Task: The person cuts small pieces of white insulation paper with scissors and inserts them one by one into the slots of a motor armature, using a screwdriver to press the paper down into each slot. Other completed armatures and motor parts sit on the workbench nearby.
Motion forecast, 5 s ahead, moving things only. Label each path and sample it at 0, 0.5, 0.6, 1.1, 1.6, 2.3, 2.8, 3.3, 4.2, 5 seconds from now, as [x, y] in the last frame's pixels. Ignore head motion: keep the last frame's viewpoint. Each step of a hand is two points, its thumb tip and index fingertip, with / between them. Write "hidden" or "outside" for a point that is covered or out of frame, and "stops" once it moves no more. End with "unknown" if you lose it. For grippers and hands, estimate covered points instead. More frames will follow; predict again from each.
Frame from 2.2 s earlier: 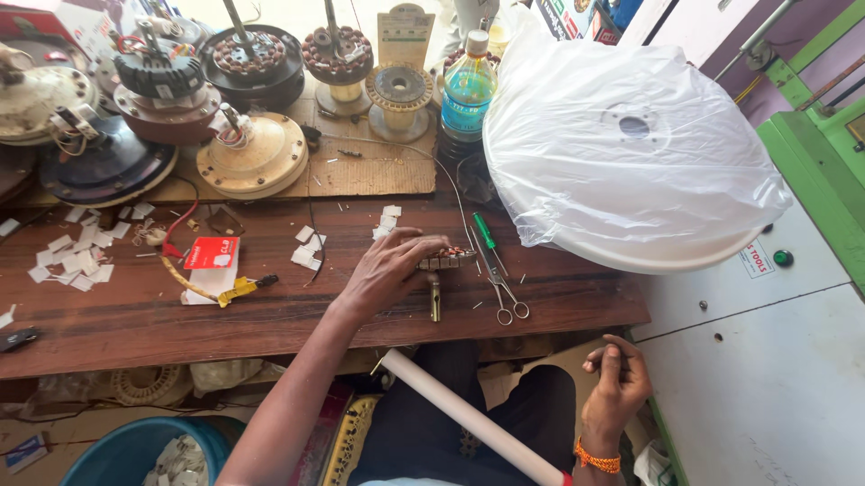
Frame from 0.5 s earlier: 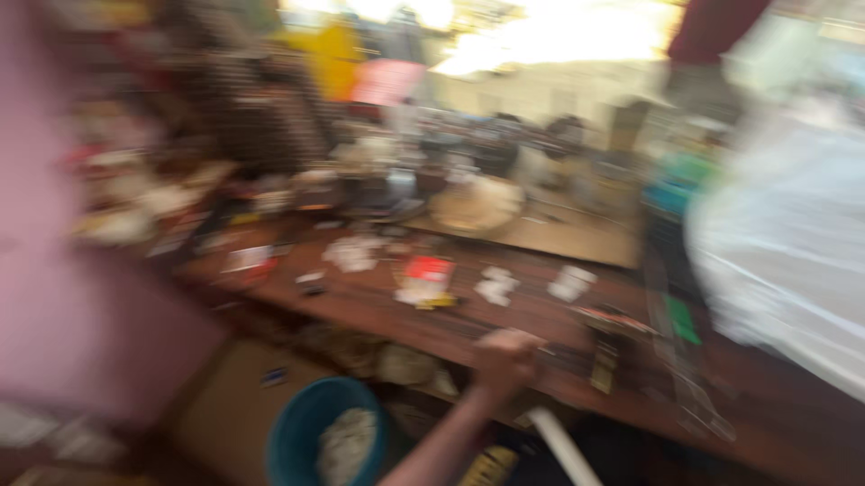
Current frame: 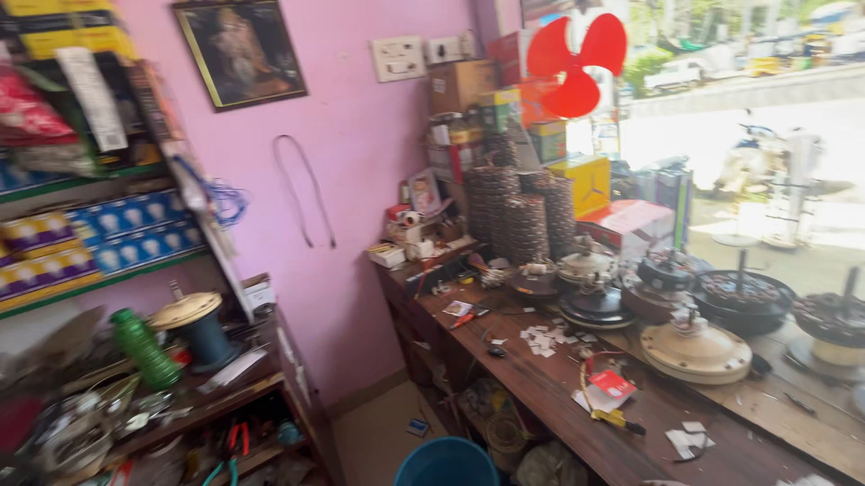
left hand: [714, 445]/[692, 451] outside outside outside outside outside outside outside outside outside

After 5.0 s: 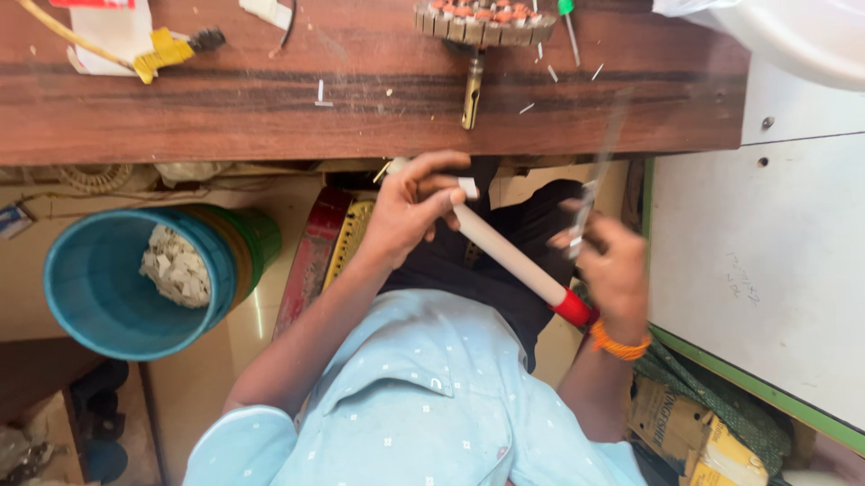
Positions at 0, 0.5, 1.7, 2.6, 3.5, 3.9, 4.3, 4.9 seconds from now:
steel scissors: [589, 196] [616, 59] [607, 36] stops
small white insulation paper piece: [466, 188] [466, 224] [479, 204] [470, 184] [456, 206] [451, 204] [472, 229] [508, 190]
left hand: [459, 194]/[467, 175] [458, 219]/[463, 214] [470, 205]/[472, 200] [460, 188]/[464, 174] [447, 214]/[452, 204] [449, 216]/[456, 194] [467, 235]/[475, 217] [489, 185]/[493, 138]
right hand: [567, 244]/[566, 209] [627, 129]/[648, 81] [483, 202]/[489, 193] [476, 181]/[484, 176] [457, 209]/[458, 203] [455, 205]/[460, 195] [484, 226]/[475, 223] [517, 192]/[513, 187]

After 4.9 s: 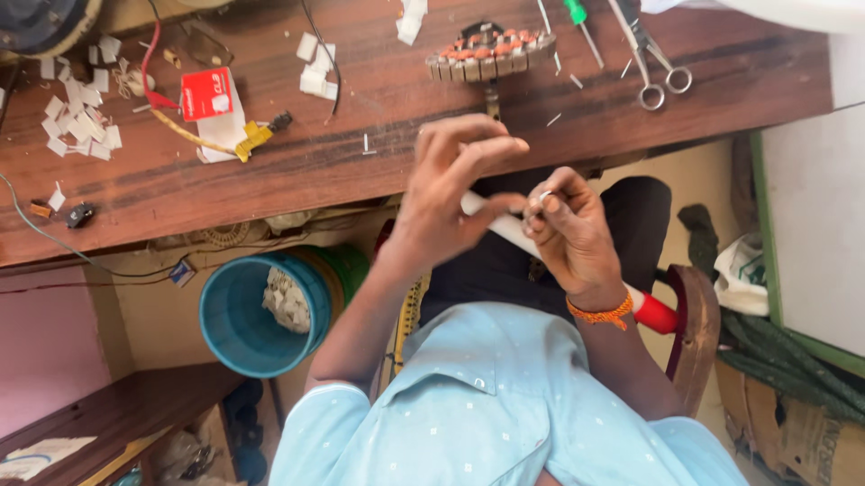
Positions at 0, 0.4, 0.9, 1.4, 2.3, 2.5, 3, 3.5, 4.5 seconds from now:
copper-wound motor armature with shaft: [489, 59] [498, 56] [504, 44] [496, 33] [503, 28] [508, 30] [512, 31] [508, 26] [500, 69]
small white insulation paper piece: [546, 197] [647, 173] [554, 63] [519, 30] [526, 24] [524, 38] [525, 42] [523, 38] [524, 79]
left hand: [516, 196]/[509, 153] [488, 66]/[496, 22] [494, 54]/outside [498, 47]/[507, 1] [509, 44]/[508, 25] [513, 55]/[512, 36] [517, 62]/[512, 28] [506, 59]/[505, 35] [516, 89]/[493, 40]
right hand: [555, 198]/[552, 194] [647, 174]/[650, 162] [564, 63]/[575, 50] [533, 34]/[530, 20] [538, 23]/[538, 12] [543, 39]/[542, 28] [546, 45]/[535, 39] [545, 54]/[527, 41] [518, 83]/[526, 29]

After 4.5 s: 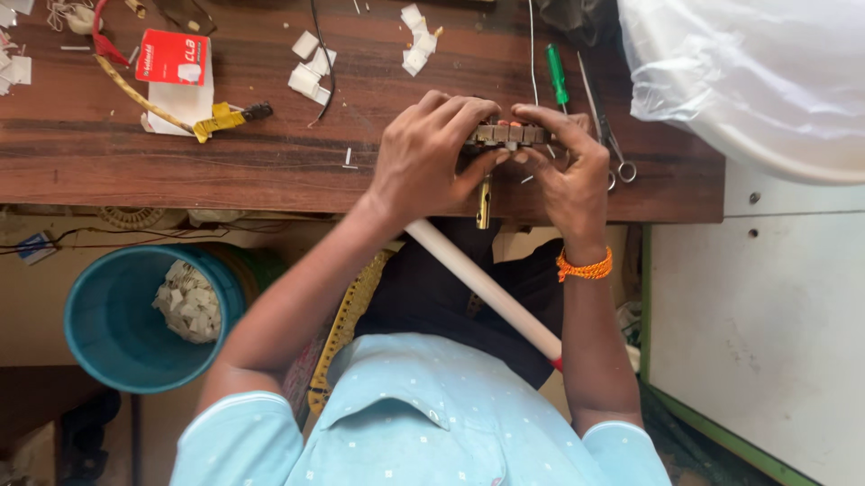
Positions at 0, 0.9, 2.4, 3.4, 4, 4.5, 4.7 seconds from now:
copper-wound motor armature with shaft: [506, 136] [492, 162] [500, 152] [498, 147] [505, 140] [511, 131] [508, 130]
left hand: [503, 153]/[493, 105] [500, 191]/[490, 159] [489, 169]/[493, 137] [494, 173]/[494, 132] [501, 155]/[502, 116] [503, 148]/[503, 119] [489, 160]/[498, 117]
right hand: [506, 148]/[521, 105] [502, 185]/[514, 163] [512, 159]/[520, 127] [519, 167]/[532, 130] [526, 150]/[535, 129] [538, 119]/[533, 104] [561, 88]/[557, 78]

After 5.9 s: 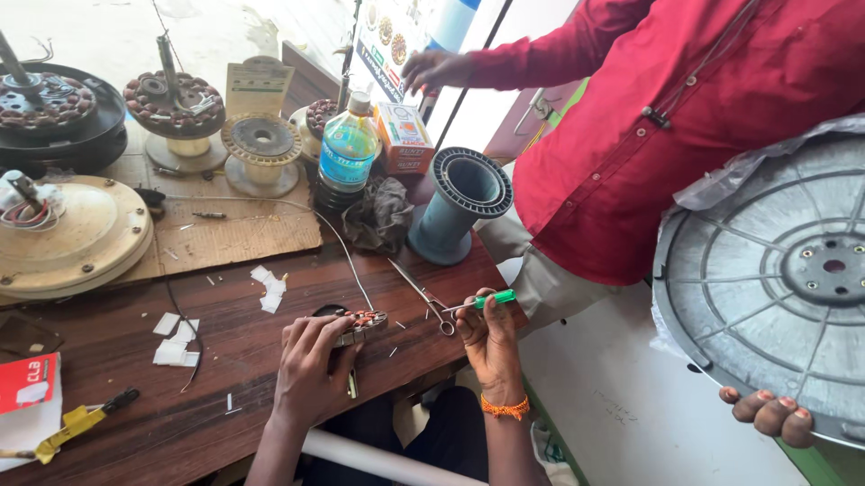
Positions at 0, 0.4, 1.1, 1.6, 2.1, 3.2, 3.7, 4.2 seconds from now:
copper-wound motor armature with shaft: [355, 327] [358, 328] [370, 317] [361, 311] [359, 312] [368, 322] stops
green-handled screwdriver: [484, 301] [486, 291] [452, 289] [417, 294] [405, 293] [437, 339] [428, 338] [424, 346]
left hand: [358, 344]/[348, 317] [357, 342]/[348, 320] [363, 343]/[364, 293] [354, 343]/[369, 299] [357, 345]/[371, 303] [361, 347]/[372, 308] stops
right hand: [492, 300]/[480, 292] [495, 289]/[483, 284] [449, 295]/[450, 289] [406, 303]/[415, 296] [380, 306]/[394, 295] [418, 342]/[421, 332] [403, 343]/[404, 330] [398, 343]/[398, 335]

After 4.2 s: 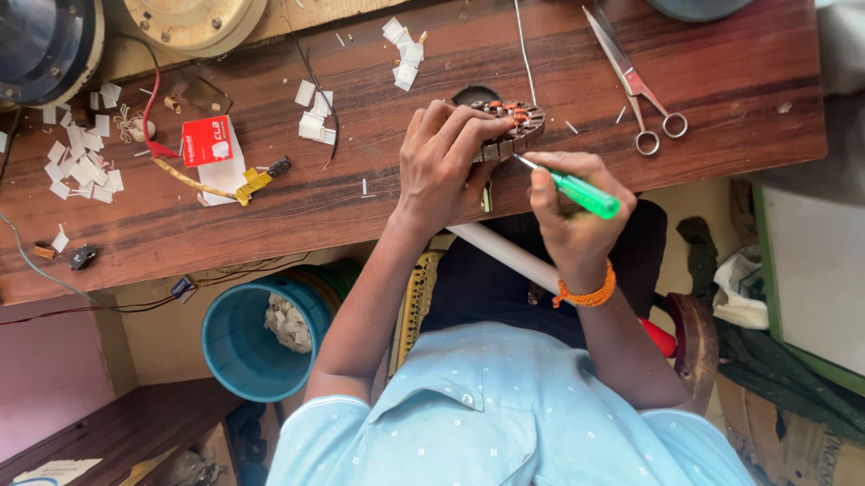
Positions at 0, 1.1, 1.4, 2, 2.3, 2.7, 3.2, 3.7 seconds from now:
copper-wound motor armature with shaft: [504, 130] [511, 131] [501, 122] [522, 132] [520, 135] [523, 133] stops
green-handled screwdriver: [570, 188] [610, 162] [635, 184] [573, 205] [609, 191] [587, 183] [610, 171] [655, 138]
left hand: [494, 157]/[506, 117] [495, 149]/[510, 109] [484, 140]/[489, 103] [504, 160]/[514, 114] [511, 161]/[517, 126] [520, 154]/[519, 110] [520, 153]/[522, 114] [526, 162]/[523, 106]
right hand: [538, 171]/[544, 156] [603, 154]/[591, 143] [626, 183]/[616, 160] [550, 203]/[560, 177] [587, 189]/[590, 165] [556, 176]/[562, 152] [565, 175]/[575, 151] [631, 137]/[639, 121]

